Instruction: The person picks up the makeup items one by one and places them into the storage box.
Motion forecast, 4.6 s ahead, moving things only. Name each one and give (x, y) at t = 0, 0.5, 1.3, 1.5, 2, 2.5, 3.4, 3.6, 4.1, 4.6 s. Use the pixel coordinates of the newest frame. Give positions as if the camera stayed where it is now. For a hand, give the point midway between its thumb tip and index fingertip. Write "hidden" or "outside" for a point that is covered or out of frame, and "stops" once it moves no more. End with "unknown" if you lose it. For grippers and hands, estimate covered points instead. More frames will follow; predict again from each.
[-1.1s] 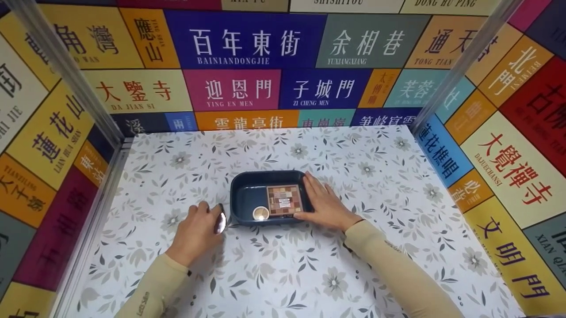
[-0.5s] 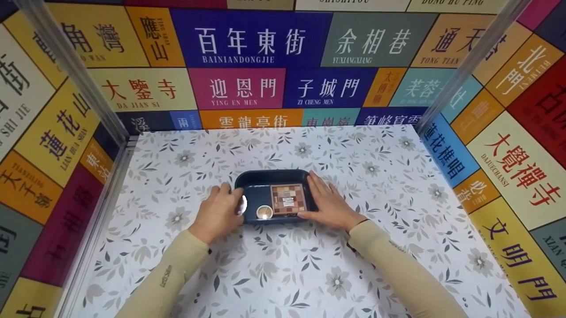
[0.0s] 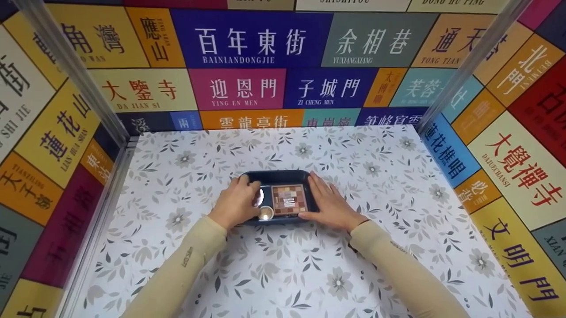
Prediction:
left hand: (263, 197) (267, 197) (266, 191) (266, 191) (267, 192) (268, 195) (268, 196) (268, 193) (270, 189) (264, 185)

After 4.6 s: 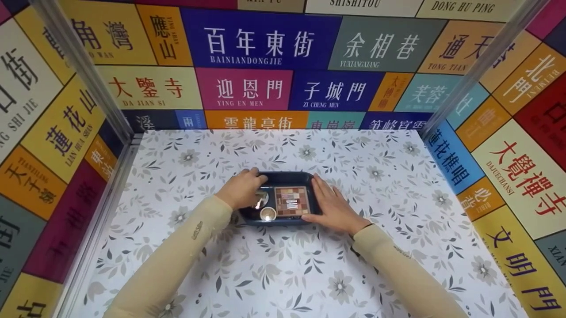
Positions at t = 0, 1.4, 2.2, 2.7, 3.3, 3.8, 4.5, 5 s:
slim dark lipstick tube: hidden (230, 213) (229, 212) (228, 209) (231, 197) (253, 189) (268, 185) hidden
left hand: (268, 186) (234, 214) (235, 215) (235, 206) (238, 196) (259, 186) (274, 185) (277, 189)

